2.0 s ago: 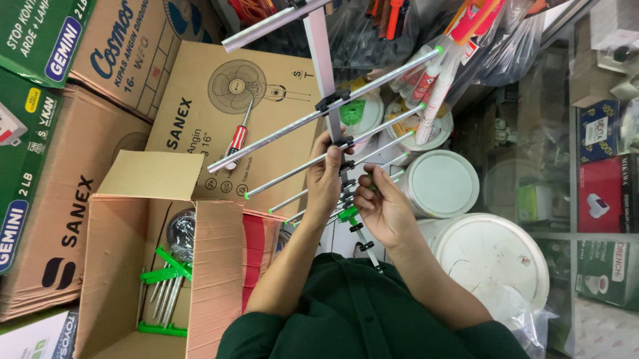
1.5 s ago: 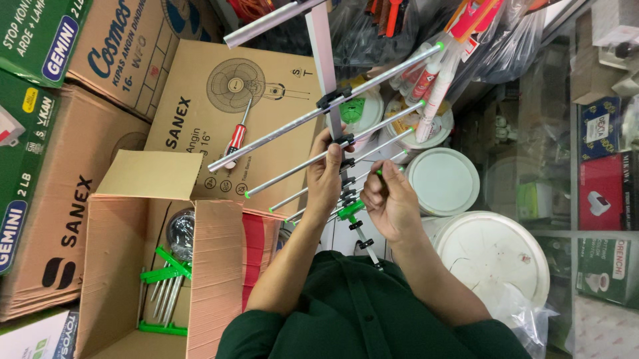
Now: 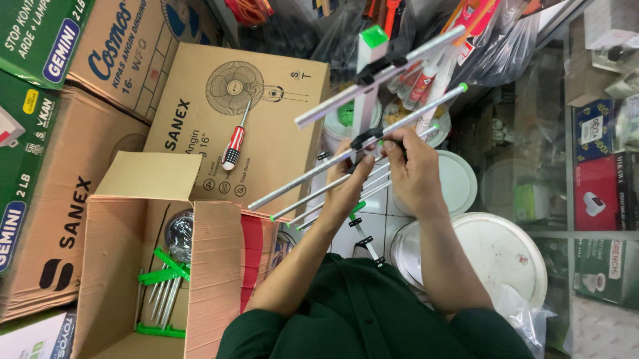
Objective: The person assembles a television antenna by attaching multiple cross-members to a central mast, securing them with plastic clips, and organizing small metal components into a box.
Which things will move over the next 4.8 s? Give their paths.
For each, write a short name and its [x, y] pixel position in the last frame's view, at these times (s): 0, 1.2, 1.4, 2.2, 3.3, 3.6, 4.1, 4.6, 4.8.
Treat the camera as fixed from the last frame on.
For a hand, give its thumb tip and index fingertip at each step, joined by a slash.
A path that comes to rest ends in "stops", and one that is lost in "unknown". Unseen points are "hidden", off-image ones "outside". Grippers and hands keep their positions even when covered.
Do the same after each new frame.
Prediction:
aluminium TV antenna: [359, 162] [367, 158] [367, 157] [366, 157] [399, 150] [401, 151] [406, 152] stops
small green end cap: hidden hidden hidden hidden [272, 155] [283, 162] [296, 170] stops
left hand: [371, 158]/[369, 146] [381, 159]/[379, 131] [381, 158]/[376, 129] [379, 158]/[364, 125] [274, 159]/[276, 152] [283, 166]/[283, 151] [294, 175]/[291, 168] [297, 178]/[292, 172] [299, 177]/[293, 172]
right hand: [386, 143]/[385, 140] [383, 138]/[391, 133] [383, 137]/[392, 136] [360, 152]/[367, 145] [386, 134]/[391, 131] [390, 132]/[396, 129] stops

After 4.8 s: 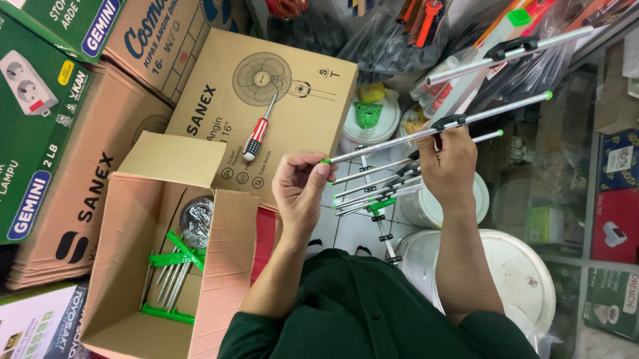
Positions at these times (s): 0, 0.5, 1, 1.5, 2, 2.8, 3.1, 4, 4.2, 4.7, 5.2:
aluminium TV antenna: [431, 150] [431, 150] [431, 150] [428, 150] [424, 150] [418, 151] [418, 152] [407, 155] [396, 161] [388, 161] [379, 169]
small green end cap: [326, 162] [328, 159] [330, 160] [332, 161] [333, 185] [327, 198] [322, 192] [307, 186] [297, 198] [301, 223] [291, 220]
left hand: [325, 166]/[319, 160] [329, 166]/[321, 161] [332, 167]/[324, 161] [333, 167]/[327, 161] [318, 176]/[363, 161] [314, 194]/[360, 194] [302, 190]/[359, 185] [393, 165]/[370, 128] [409, 159]/[395, 122] [404, 155]/[401, 141] [392, 160]/[391, 146]
right hand: [418, 129]/[424, 127] [418, 129]/[423, 127] [418, 130]/[423, 127] [416, 131]/[421, 130] [411, 133]/[416, 134] [400, 139]/[403, 140] [400, 136]/[404, 136] [394, 140]/[401, 140] [387, 155]/[390, 150] [400, 176]/[389, 164] [417, 179]/[412, 180]

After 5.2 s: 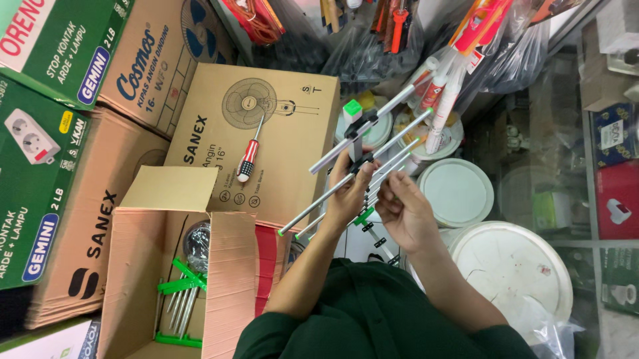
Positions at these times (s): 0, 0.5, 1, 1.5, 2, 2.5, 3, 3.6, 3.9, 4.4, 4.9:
aluminium TV antenna: [360, 174] [356, 177] [359, 183] [362, 182] [363, 183] [362, 184] [359, 181] [360, 183] [357, 184] [360, 190] [362, 189]
small green end cap: [281, 232] [279, 237] [280, 241] [281, 239] [281, 237] [281, 236] [291, 246] [286, 242] [284, 245] [285, 247] [289, 250]
small green end cap: hidden [411, 144] [414, 110] [414, 113] [421, 120] [423, 126] [407, 106] [405, 110] [400, 115] [418, 131] [420, 131]
left hand: [371, 164]/[369, 150] [367, 172]/[366, 158] [369, 181]/[369, 166] [371, 181]/[371, 166] [374, 183]/[376, 170] [376, 184]/[375, 169] [373, 177]/[368, 164] [373, 178]/[370, 168] [369, 176]/[367, 170] [374, 184]/[374, 163] [377, 184]/[377, 173]
right hand: [399, 178]/[394, 180] [423, 146]/[414, 138] [424, 113]/[422, 106] [424, 116]/[418, 108] [429, 112]/[394, 129] [429, 116]/[412, 147] [410, 153]/[403, 135] [422, 154]/[403, 156] [403, 162]/[399, 151] [379, 166]/[387, 160] [374, 169]/[376, 148]

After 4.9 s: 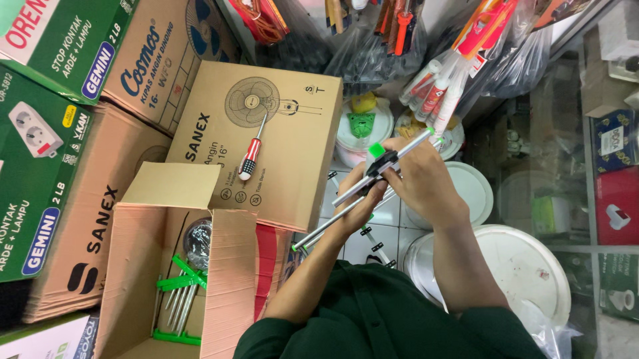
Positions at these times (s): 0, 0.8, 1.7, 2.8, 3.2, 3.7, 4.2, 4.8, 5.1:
aluminium TV antenna: [369, 187] [369, 181] [400, 180] [400, 182] [402, 181] [400, 181] [396, 187] [404, 193] [401, 191]
small green end cap: [295, 247] [288, 238] [309, 221] hidden hidden hidden hidden [320, 286] [317, 280]
small green end cap: [430, 131] [422, 119] [492, 115] [486, 119] [486, 120] [481, 121] [470, 127] [464, 126] [464, 122]
small green end cap: hidden hidden hidden [361, 174] [361, 175] [361, 175] [359, 206] [378, 235] [370, 229]
left hand: [385, 183]/[384, 171] [375, 172]/[361, 144] [352, 177]/[351, 159] [364, 182]/[355, 173] [364, 181]/[354, 174] [366, 180]/[356, 173] [361, 222]/[382, 206] [373, 240]/[408, 215] [367, 235]/[399, 215]
right hand: [382, 168]/[386, 147] [374, 192]/[384, 169] [388, 181]/[387, 177] [392, 180]/[390, 173] [391, 181]/[390, 172] [389, 181]/[388, 171] [384, 193]/[380, 180] [382, 210]/[384, 200] [383, 209]/[381, 200]

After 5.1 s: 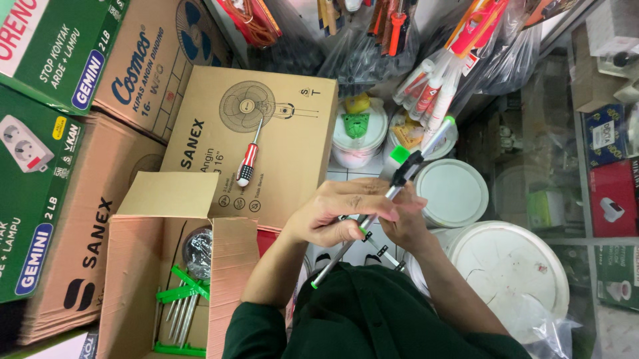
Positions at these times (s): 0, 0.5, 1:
aluminium TV antenna: [393, 190] [383, 193] [389, 175]
small green end cap: [315, 285] [312, 284] [297, 215]
small green end cap: [450, 120] [436, 113] [467, 67]
small green end cap: [362, 230] [352, 221] [341, 143]
left hand: [359, 237]/[391, 215] [352, 226]/[378, 206] [271, 147]/[314, 123]
right hand: [378, 210]/[376, 201] [375, 208]/[372, 198] [381, 170]/[389, 175]

